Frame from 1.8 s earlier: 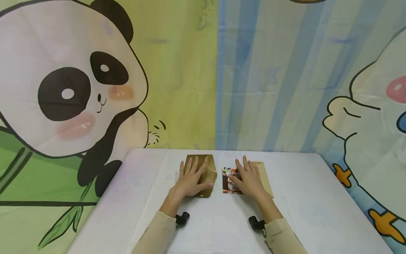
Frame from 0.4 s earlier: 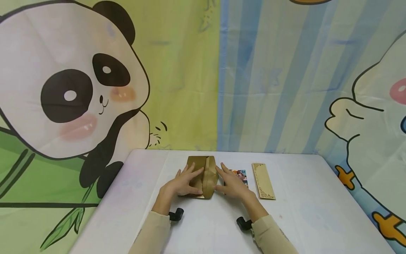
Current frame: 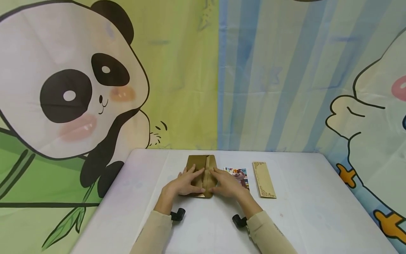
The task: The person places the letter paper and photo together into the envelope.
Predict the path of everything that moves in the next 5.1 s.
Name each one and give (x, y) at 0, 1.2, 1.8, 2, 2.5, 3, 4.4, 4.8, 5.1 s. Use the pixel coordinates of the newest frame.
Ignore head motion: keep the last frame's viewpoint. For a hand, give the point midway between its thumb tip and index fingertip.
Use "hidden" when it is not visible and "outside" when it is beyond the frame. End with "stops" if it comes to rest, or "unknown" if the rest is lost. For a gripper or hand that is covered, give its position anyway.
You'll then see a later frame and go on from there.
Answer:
left hand: (203, 179) (204, 174) (203, 174) (202, 176) (202, 182) (200, 184) (196, 185) stops

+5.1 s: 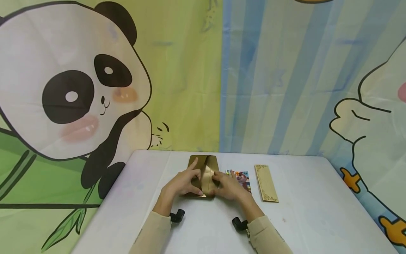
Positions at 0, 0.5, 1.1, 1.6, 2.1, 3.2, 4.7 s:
colorful animal photo: (239, 183) (239, 183) (239, 183) (239, 183) (238, 182) (237, 168) (218, 172)
right hand: (210, 184) (218, 180) (237, 181) (236, 181) (238, 174) (241, 164) (224, 170)

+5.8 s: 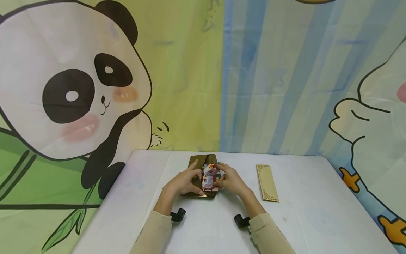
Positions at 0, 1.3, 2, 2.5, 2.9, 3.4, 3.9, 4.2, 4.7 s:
colorful animal photo: (213, 178) (210, 176) (206, 176) stops
right hand: (214, 175) (211, 174) (206, 175) (204, 176) stops

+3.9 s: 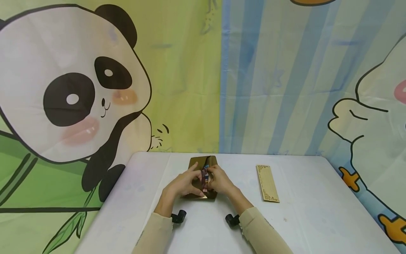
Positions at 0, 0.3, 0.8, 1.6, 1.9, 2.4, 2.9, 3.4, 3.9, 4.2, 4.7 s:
right hand: (205, 179) (207, 179) (206, 180) (210, 177) (212, 175) (220, 173) (231, 169) (240, 168) (246, 169) (251, 170) (257, 173)

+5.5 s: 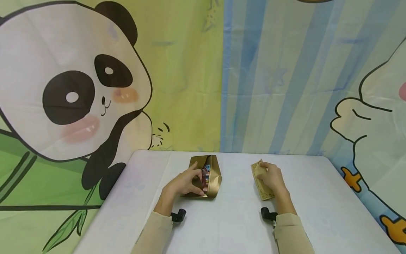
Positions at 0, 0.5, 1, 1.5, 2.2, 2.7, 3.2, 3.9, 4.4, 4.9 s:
folded beige letter paper: (263, 181) (255, 169) (245, 167) (234, 166) (223, 167) (216, 171) (212, 173) stops
right hand: (259, 171) (258, 164) (249, 161) (237, 164) (227, 164) (220, 167) (215, 170) (213, 170) stops

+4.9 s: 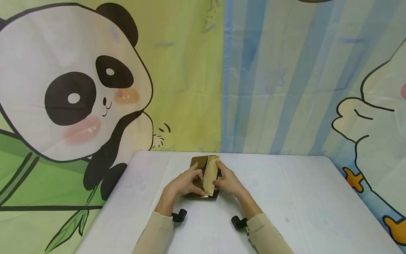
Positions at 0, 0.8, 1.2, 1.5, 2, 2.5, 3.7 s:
right hand: (213, 172) (210, 174) (208, 174) (207, 175) (205, 176) (204, 177) (202, 181)

